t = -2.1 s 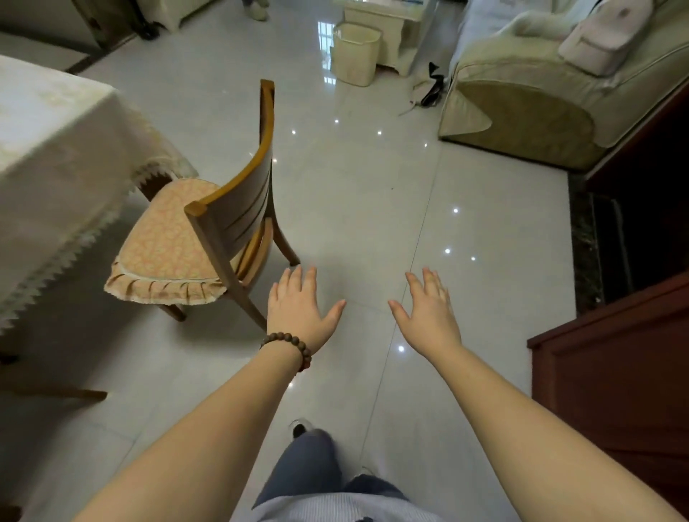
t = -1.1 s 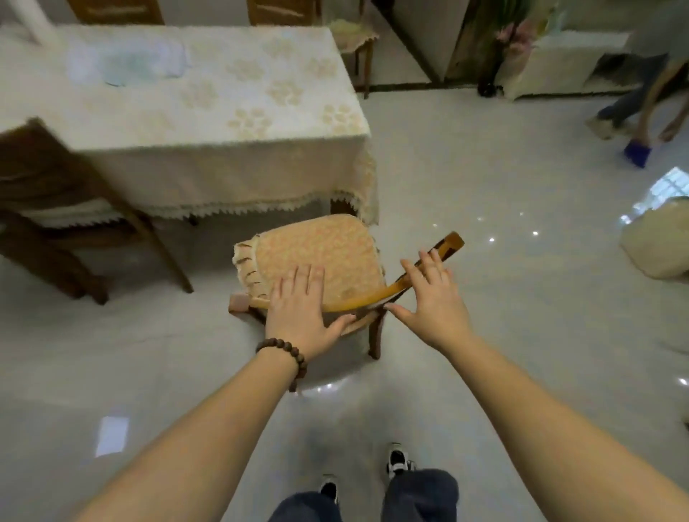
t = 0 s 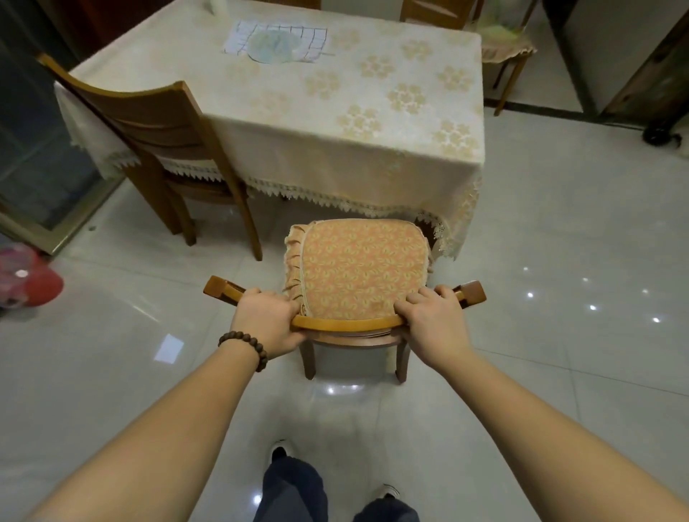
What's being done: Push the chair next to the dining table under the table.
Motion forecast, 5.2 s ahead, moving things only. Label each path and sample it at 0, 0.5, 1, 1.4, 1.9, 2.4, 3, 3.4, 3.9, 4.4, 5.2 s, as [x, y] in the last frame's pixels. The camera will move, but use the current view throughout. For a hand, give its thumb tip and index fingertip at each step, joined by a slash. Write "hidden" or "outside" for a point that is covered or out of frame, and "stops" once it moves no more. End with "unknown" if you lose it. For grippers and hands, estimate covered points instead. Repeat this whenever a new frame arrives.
wooden chair with peach cushion: [355, 298] [330, 261] [348, 242] [379, 234] [351, 221] [342, 213] [343, 214] [334, 205] stops
left hand: [319, 327]/[292, 315] [269, 241]/[250, 234] [323, 196]/[310, 187] [368, 176]/[356, 163] [327, 145]/[328, 123] [304, 114]/[275, 94] [304, 110]/[273, 86] [308, 105]/[286, 83] [388, 149]/[386, 125] [489, 195]/[493, 169] [586, 148]/[569, 129]
right hand: [410, 330]/[407, 323] [345, 256]/[344, 248] [381, 210]/[386, 196] [417, 173]/[420, 169] [379, 159]/[381, 147] [368, 114]/[414, 109] [377, 127]/[409, 114] [379, 121]/[410, 111] [398, 161]/[427, 150] [516, 217]/[549, 213] [634, 165]/[649, 155]

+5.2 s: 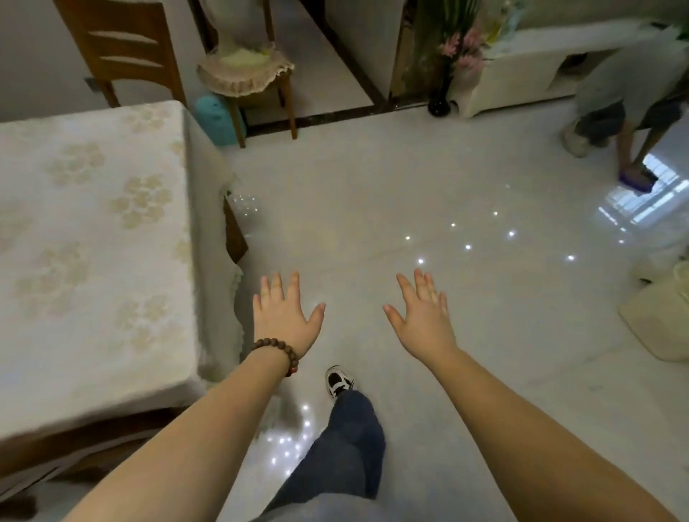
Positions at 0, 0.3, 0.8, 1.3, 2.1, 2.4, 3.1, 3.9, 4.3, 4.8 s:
wooden chair with peach cushion: [127, 59] [127, 59] [127, 59] [127, 59] [127, 59] [127, 59] [133, 69] [122, 114] [115, 139] [94, 163]
left hand: [321, 298]/[292, 268] [304, 204]/[276, 188] [269, 113]/[242, 105] [254, 32]/[228, 27] outside outside [138, 7]/[136, 13] [129, 29]/[128, 36] [122, 47]/[123, 46] [60, 44]/[61, 48]
right hand: [388, 301]/[402, 271] [360, 200]/[368, 182] [312, 109]/[314, 98] [288, 30]/[285, 23] outside outside [106, 6]/[101, 10] [80, 26]/[80, 26] [53, 39]/[54, 36] outside

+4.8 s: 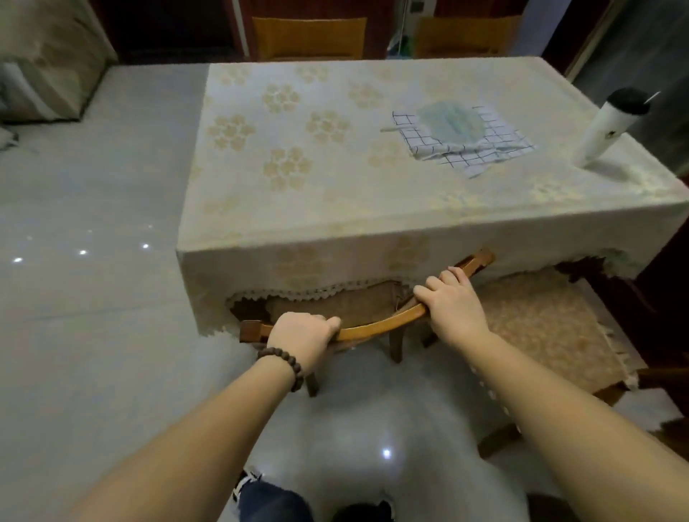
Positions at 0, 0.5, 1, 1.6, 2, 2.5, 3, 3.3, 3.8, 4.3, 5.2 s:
wooden chair with peach cushion: [361, 320] [382, 316] [316, 298] [337, 285] [355, 281] [342, 281] stops
wooden chair with peach cushion: [587, 355] [587, 355] [587, 355] [587, 355] [587, 355] [587, 355] [587, 355] [587, 355] [587, 355] [650, 381] [625, 381]
left hand: [332, 329]/[332, 324] [381, 321]/[348, 286] [285, 271]/[268, 234] [317, 247]/[296, 216] [336, 247]/[310, 218] [401, 253]/[388, 216] [565, 388]/[559, 342] outside/[675, 432] outside outside outside
right hand: [427, 306]/[418, 297] [426, 312]/[425, 285] [330, 274]/[345, 257] [363, 238]/[377, 223] [380, 239]/[387, 216] [445, 269]/[465, 244] [611, 442]/[660, 432] outside outside outside outside

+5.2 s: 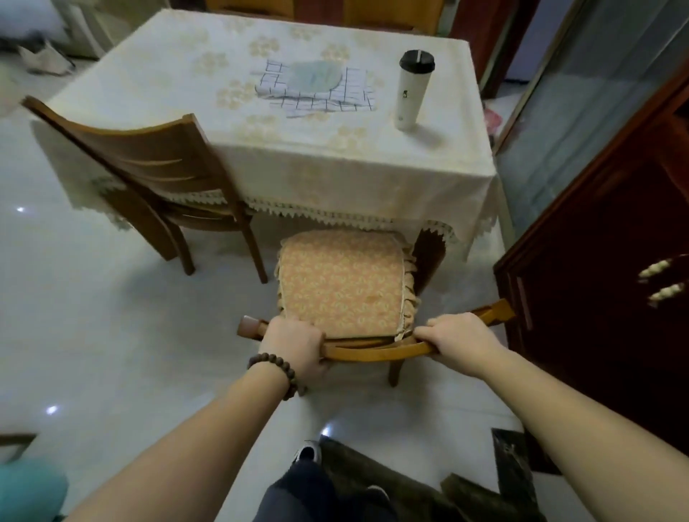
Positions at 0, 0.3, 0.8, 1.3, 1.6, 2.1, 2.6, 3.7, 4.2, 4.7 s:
wooden chair with peach cushion: [355, 317] [349, 315] [325, 290] [325, 261] [338, 245] [336, 232] [366, 230] [356, 226] [361, 232] [371, 230]
left hand: [337, 353]/[313, 346] [326, 347]/[306, 334] [260, 286]/[244, 278] [265, 223]/[252, 216] [293, 190]/[280, 183] [298, 163]/[295, 153] [344, 173]/[340, 159] [338, 155]/[292, 122] [335, 148]/[284, 121] [342, 142]/[295, 120]
right hand: [425, 343]/[417, 338] [412, 333]/[406, 333] [342, 271]/[337, 275] [340, 211]/[334, 215] [363, 196]/[359, 191] [331, 167]/[354, 155] [379, 155]/[390, 145] [378, 150]/[390, 139] [428, 155]/[439, 160] [439, 152]/[450, 151]

